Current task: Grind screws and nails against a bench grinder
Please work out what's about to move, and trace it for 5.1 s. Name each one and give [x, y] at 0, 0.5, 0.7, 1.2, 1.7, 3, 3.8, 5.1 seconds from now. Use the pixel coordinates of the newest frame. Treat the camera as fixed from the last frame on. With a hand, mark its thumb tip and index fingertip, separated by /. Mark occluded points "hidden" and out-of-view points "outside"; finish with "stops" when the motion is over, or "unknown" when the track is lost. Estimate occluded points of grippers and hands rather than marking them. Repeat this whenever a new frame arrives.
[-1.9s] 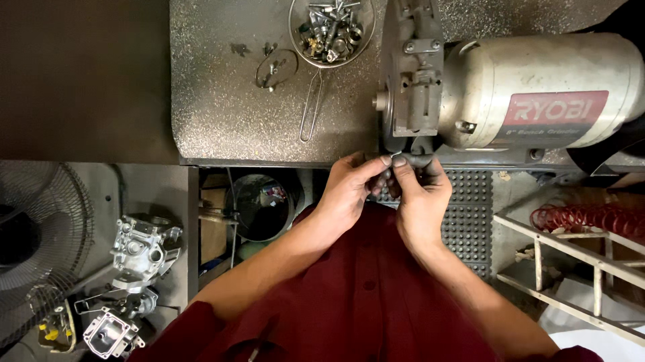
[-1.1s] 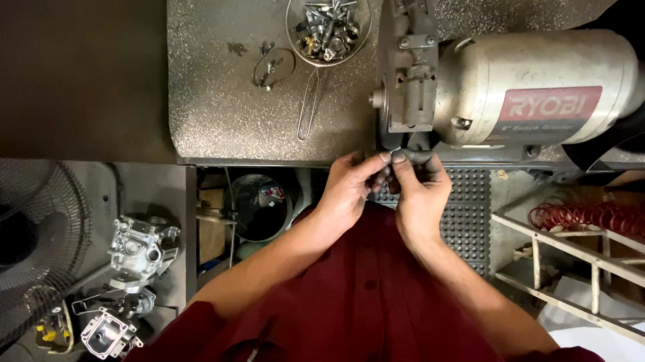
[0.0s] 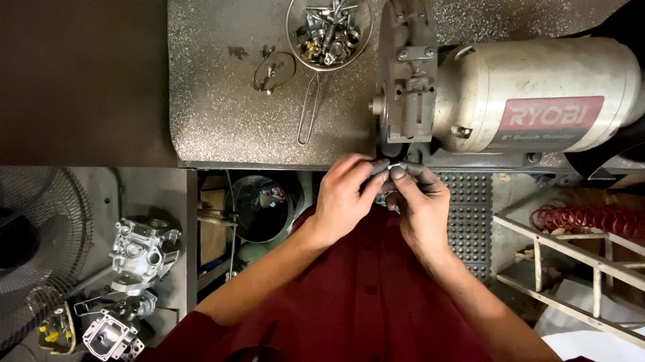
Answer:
left hand: [384, 173]/[380, 172] [386, 168]/[382, 167] [387, 164]/[384, 167] [388, 163]/[382, 168] [382, 166]/[376, 170] [364, 188]/[360, 192] [306, 127]/[306, 132] outside
right hand: [397, 171]/[394, 170] [395, 165]/[395, 169] [398, 161]/[395, 169] [399, 161]/[395, 170] [391, 162]/[388, 171] [399, 192]/[406, 205] [320, 186]/[327, 190] [281, 95]/[282, 106]

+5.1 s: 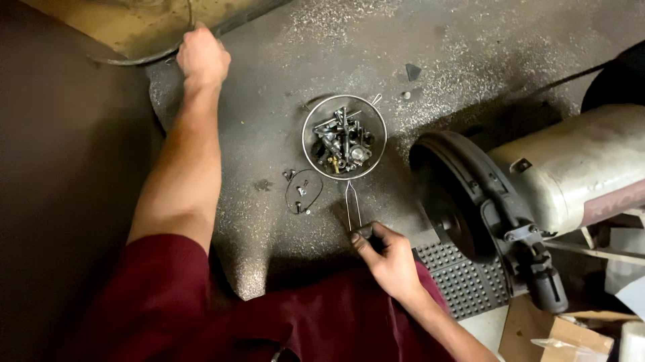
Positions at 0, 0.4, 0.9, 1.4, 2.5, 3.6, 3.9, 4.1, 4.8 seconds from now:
small silver screw: hidden hidden [393, 245] [462, 291] [481, 259] [489, 267] [494, 270] [492, 268] [488, 262]
left hand: [216, 45]/[203, 37] [273, 102]/[253, 87] [391, 254]/[389, 237] [460, 303]/[451, 283] [473, 262]/[470, 261] [486, 276]/[473, 264] [495, 282]/[485, 272] [488, 276]/[479, 265] [487, 267]/[480, 264]
right hand: [354, 236]/[357, 244] [361, 238]/[365, 246] [408, 277]/[402, 264] [471, 296]/[467, 290] [493, 265]/[490, 267] [499, 271]/[495, 271] [502, 273]/[498, 268] [503, 274]/[499, 267] [500, 266]/[497, 269]

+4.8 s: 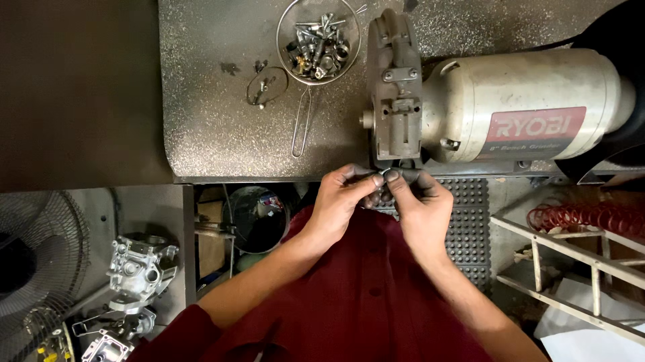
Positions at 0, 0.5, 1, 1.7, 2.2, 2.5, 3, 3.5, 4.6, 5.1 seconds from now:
small silver screw: [385, 172] [385, 170] [386, 171] [386, 181] [387, 170] [386, 171] [379, 172] [378, 171] [380, 213] [298, 160]
left hand: [383, 179]/[381, 179] [381, 176]/[379, 177] [381, 177]/[379, 178] [378, 190]/[375, 184] [381, 177]/[379, 178] [383, 175]/[380, 176] [377, 179]/[375, 180] [374, 178]/[373, 179] [378, 219]/[378, 201] [298, 166]/[298, 152]
right hand: [391, 173]/[388, 177] [389, 170]/[385, 174] [391, 174]/[388, 177] [392, 185]/[391, 185] [389, 174]/[389, 174] [390, 172]/[390, 173] [376, 172]/[376, 176] [382, 174]/[383, 179] [385, 220]/[391, 218] [292, 158]/[300, 166]

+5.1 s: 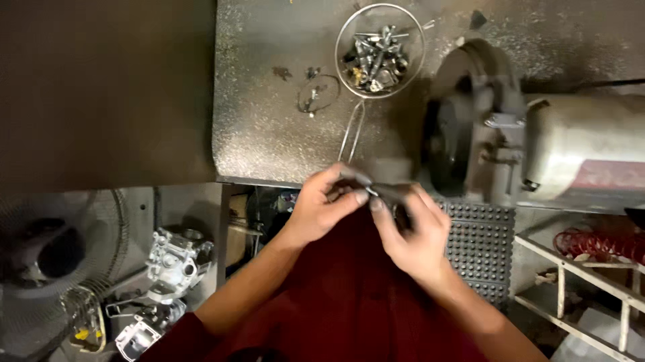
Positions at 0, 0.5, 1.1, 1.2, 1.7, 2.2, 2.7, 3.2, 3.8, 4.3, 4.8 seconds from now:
small silver screw: [371, 191] [343, 112] hidden hidden hidden hidden hidden hidden hidden hidden hidden
short silver screw: [310, 115] hidden hidden hidden [333, 124] [382, 179] [412, 198] [429, 195] [431, 195] [432, 194] [437, 198]
left hand: [367, 194]/[367, 179] [331, 109]/[334, 101] [303, 115]/[305, 108] [303, 111]/[301, 107] [316, 115]/[322, 104] [375, 180]/[374, 174] [417, 202]/[413, 199] [436, 198]/[427, 200] [437, 198]/[427, 201] [436, 198]/[427, 201] [440, 207]/[436, 204]
right hand: [371, 192]/[376, 200] [348, 115]/[354, 119] [353, 71]/[353, 71] [332, 79]/[334, 79] [325, 120]/[332, 114] [382, 181]/[389, 174] [419, 218]/[419, 217] [442, 221]/[436, 224] [449, 214]/[443, 215] [454, 216]/[446, 217] [451, 216]/[449, 211]

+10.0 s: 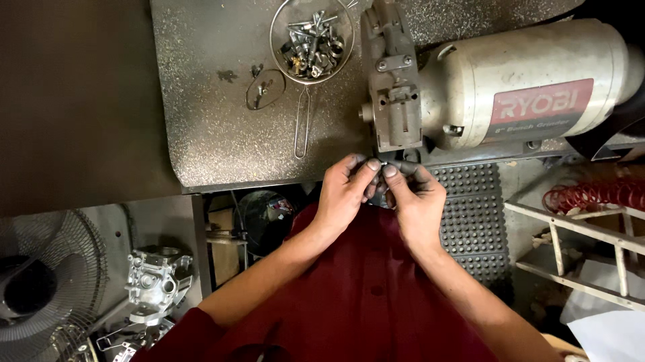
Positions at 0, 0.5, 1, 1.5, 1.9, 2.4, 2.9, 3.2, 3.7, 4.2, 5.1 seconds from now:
short silver screw: [384, 164] [384, 164] [380, 166] [377, 176] [377, 181] [383, 169] [384, 162] [384, 164] [378, 161] [374, 158] [381, 171]
left hand: [375, 162]/[377, 174] [375, 163]/[376, 174] [374, 168]/[374, 164] [371, 178]/[374, 175] [370, 183]/[373, 179] [376, 172]/[375, 169] [376, 164]/[376, 164] [380, 163]/[379, 166] [373, 159]/[370, 165] [372, 155]/[368, 160] [376, 172]/[370, 167]
right hand: [388, 167]/[387, 166] [390, 165]/[388, 168] [385, 169]/[386, 164] [380, 183]/[382, 176] [380, 184]/[382, 176] [386, 176]/[386, 172] [386, 168]/[385, 166] [388, 168]/[387, 167] [388, 168]/[387, 168] [381, 172]/[379, 176] [382, 174]/[380, 173]

